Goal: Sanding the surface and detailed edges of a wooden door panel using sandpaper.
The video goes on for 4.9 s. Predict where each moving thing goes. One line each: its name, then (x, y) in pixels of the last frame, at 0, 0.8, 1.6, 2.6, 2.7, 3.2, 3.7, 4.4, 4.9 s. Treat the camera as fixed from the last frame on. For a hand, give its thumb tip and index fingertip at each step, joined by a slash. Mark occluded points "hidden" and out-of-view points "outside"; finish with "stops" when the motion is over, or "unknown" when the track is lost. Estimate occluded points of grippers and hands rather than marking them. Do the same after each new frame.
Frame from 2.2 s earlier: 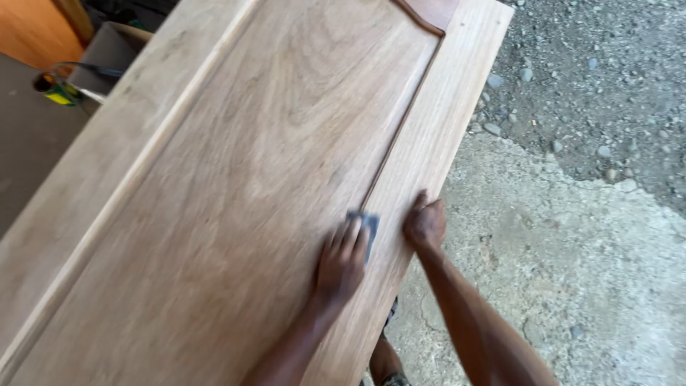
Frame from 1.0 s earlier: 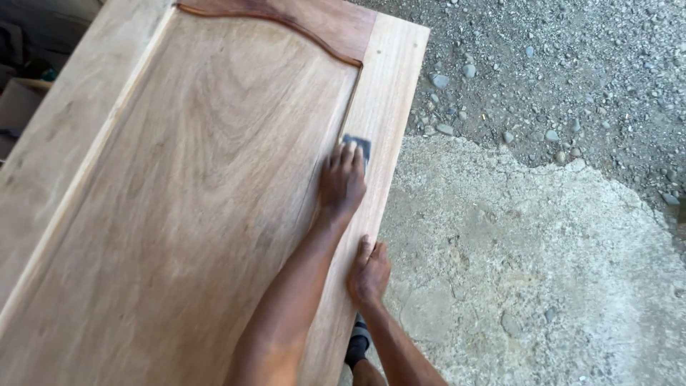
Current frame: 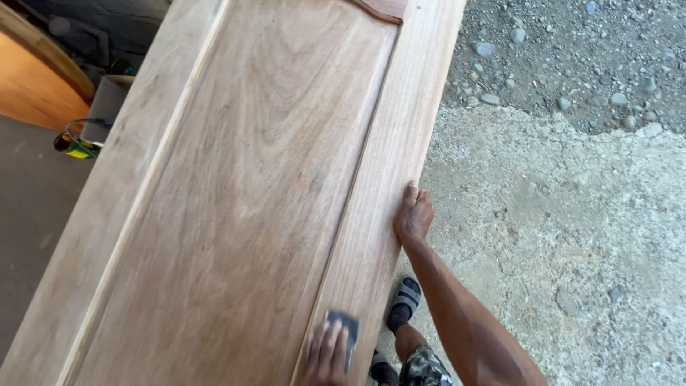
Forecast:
folded gray sandpaper: (341, 331) (405, 99) hidden (410, 114) (402, 134) (364, 370) (387, 283) (413, 117) outside
left hand: (340, 346)/(342, 329) (406, 114)/(405, 98) unknown
right hand: (414, 185)/(407, 200) (408, 192)/(402, 200) (427, 181)/(417, 194) (393, 214)/(374, 225) (391, 218)/(373, 227) (396, 327)/(381, 339) (412, 322)/(407, 329) (453, 284)/(444, 291) (434, 250)/(416, 258)

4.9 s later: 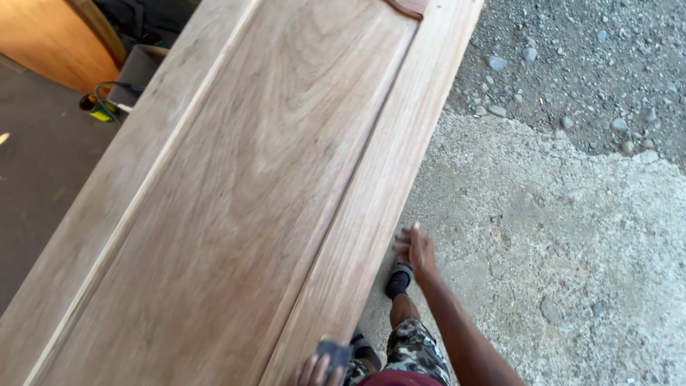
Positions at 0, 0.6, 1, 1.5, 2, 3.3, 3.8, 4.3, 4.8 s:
folded gray sandpaper: (332, 358) (360, 225) (410, 109) (399, 121) (347, 286) (412, 122) (387, 188) (437, 75) (408, 122)
left hand: (346, 366)/(344, 353) (356, 245)/(362, 222) (405, 124)/(409, 107) (398, 139)/(398, 120) (348, 295)/(350, 283) (408, 142)/(411, 121) (385, 208)/(392, 187) (439, 93)/(439, 77) (401, 141)/(408, 120)
right hand: (418, 224)/(403, 233) (418, 160)/(408, 173) (406, 175)/(391, 183) (404, 162)/(392, 171) (410, 158)/(399, 169) (395, 170)/(399, 172) (365, 240)/(378, 229) unknown

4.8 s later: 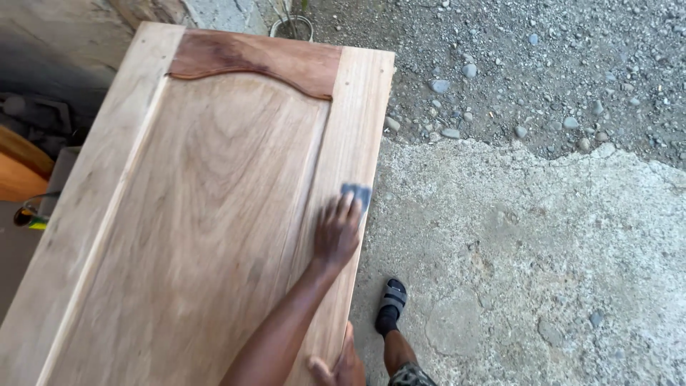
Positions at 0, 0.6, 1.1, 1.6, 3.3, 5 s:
folded gray sandpaper: (355, 198) (300, 370) (346, 152) (341, 144) (336, 160) (329, 217)
left hand: (350, 221)/(353, 198) outside/(300, 368) (351, 169)/(344, 147) (347, 160)/(338, 143) (337, 173)/(335, 171) (329, 231)/(327, 213)
right hand: (310, 355)/(342, 310) (325, 343)/(350, 312) unknown

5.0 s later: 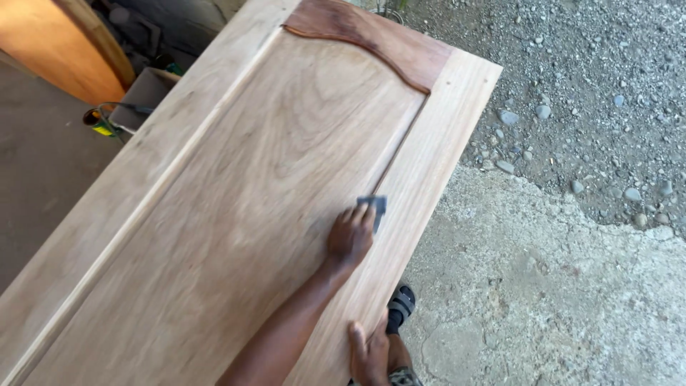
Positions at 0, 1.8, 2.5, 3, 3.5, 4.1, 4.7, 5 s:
folded gray sandpaper: (371, 210) (382, 177) (350, 227) (416, 108) (391, 163) (242, 372) (354, 152) (389, 84)
left hand: (367, 223)/(370, 206) (378, 193)/(379, 177) (344, 242)/(348, 227) (415, 118)/(412, 113) (385, 178)/(386, 168) outside/(236, 375) (359, 165)/(356, 151) (406, 97)/(398, 82)
right hand: (355, 323)/(375, 303) (354, 319)/(379, 301) (353, 292)/(376, 276) unknown

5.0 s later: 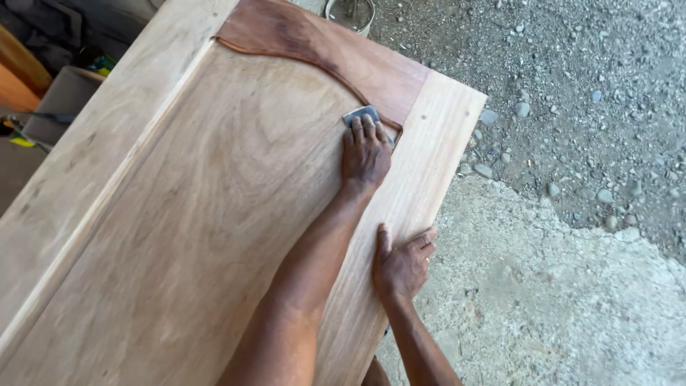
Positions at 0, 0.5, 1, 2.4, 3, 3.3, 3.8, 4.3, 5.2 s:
folded gray sandpaper: (362, 122) outside outside outside (272, 282) (341, 157) (281, 341) outside (379, 148)
left hand: (384, 140)/(373, 120) outside outside outside (268, 308)/(281, 279) (344, 174)/(350, 156) (283, 373)/(289, 341) outside (379, 173)/(388, 153)
right hand: (380, 227)/(441, 232) (405, 227)/(469, 235) (409, 232)/(476, 242) (410, 236)/(477, 247) (399, 235)/(465, 244) (397, 229)/(457, 236) (404, 242)/(470, 251) (416, 246)/(480, 258) (393, 229)/(453, 239)

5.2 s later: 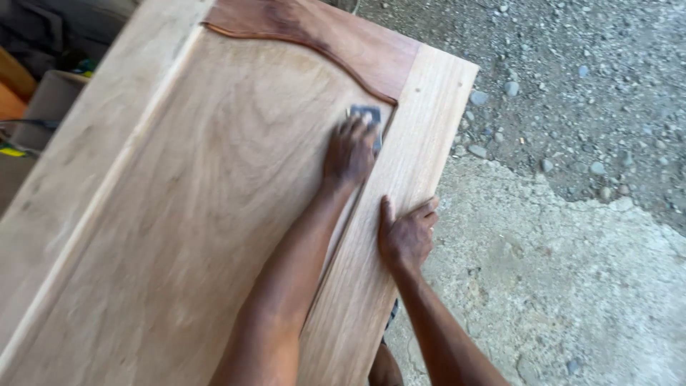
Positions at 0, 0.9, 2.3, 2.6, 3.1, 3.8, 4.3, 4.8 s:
folded gray sandpaper: (364, 123) (278, 362) outside (290, 314) (366, 120) outside (247, 267) (328, 90)
left hand: (366, 148)/(373, 128) (279, 385)/(292, 357) outside (292, 340)/(305, 313) (371, 138)/(372, 128) outside (241, 300)/(249, 266) (331, 111)/(335, 96)
right hand: (383, 200)/(442, 205) (395, 210)/(457, 214) (391, 217)/(450, 220) (390, 214)/(450, 217) (384, 209)/(441, 207) (400, 219)/(466, 224) (393, 219)/(460, 222) (388, 214)/(449, 216)

